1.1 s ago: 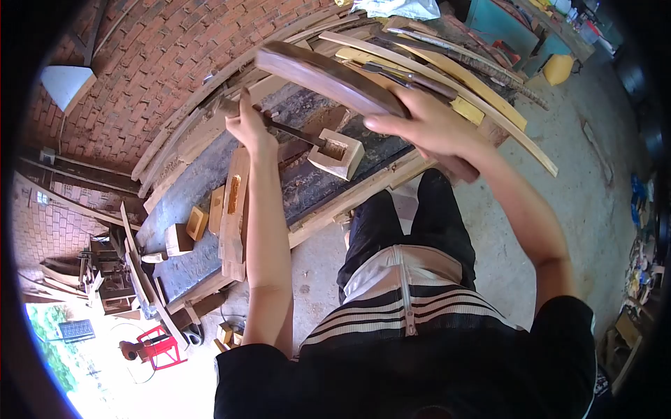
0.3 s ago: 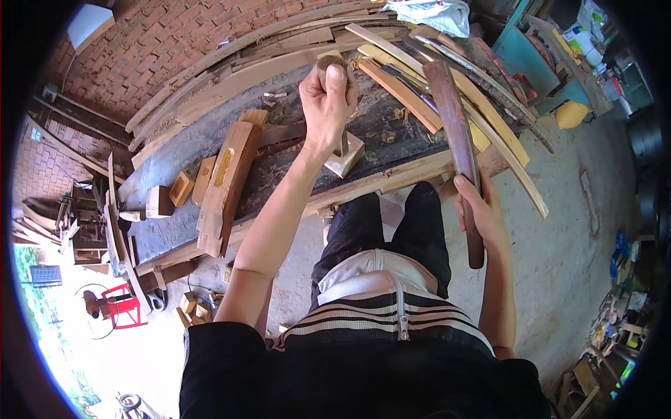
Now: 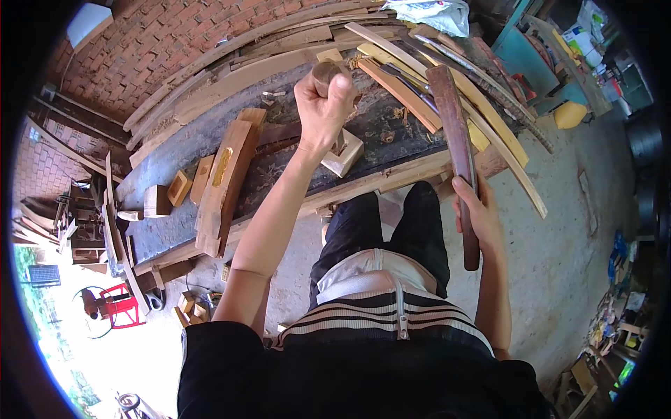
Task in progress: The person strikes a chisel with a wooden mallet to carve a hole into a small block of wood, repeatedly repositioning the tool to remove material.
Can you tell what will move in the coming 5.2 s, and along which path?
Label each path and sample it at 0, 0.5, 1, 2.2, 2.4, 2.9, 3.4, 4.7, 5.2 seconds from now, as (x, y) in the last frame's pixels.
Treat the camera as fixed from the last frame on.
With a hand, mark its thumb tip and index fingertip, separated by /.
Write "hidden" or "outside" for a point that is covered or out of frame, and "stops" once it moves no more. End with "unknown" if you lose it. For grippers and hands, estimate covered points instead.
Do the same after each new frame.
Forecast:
wooden-handled chisel: (332, 105) (324, 108) (385, 151) (347, 127) (308, 111) (347, 119) (384, 147) (364, 127) (383, 147)
long dark wooden mallet: (459, 159) (444, 157) (555, 142) (466, 149) (471, 150) (475, 151) (462, 143) (480, 148) (453, 140)
left hand: (336, 75)/(345, 86) (331, 85)/(338, 93) (421, 158)/(415, 147) (369, 114)/(367, 115) (328, 78)/(327, 97) (380, 97)/(370, 114) (423, 152)/(414, 140) (397, 117)/(393, 109) (419, 152)/(409, 140)
right hand: (457, 177)/(457, 183) (443, 175)/(445, 180) (497, 192)/(493, 167) (450, 202)/(461, 181) (456, 197)/(460, 182) (461, 192)/(462, 182) (462, 200)/(466, 180) (462, 199)/(465, 185) (447, 196)/(449, 181)

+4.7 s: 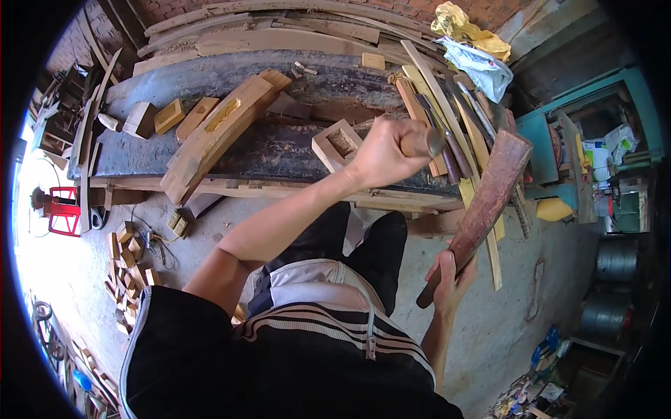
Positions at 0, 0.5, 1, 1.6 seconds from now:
wooden-handled chisel: (393, 148) (398, 173) (395, 169) (382, 127)
long dark wooden mallet: (482, 215) (465, 198) (470, 211) (483, 216)
left hand: (429, 155)/(427, 145) (429, 194)/(426, 179) (420, 178)/(421, 168) (421, 125)/(416, 121)
right hand: (449, 252)/(454, 239) (439, 245)/(442, 231) (430, 259)/(445, 238) (448, 254)/(451, 243)

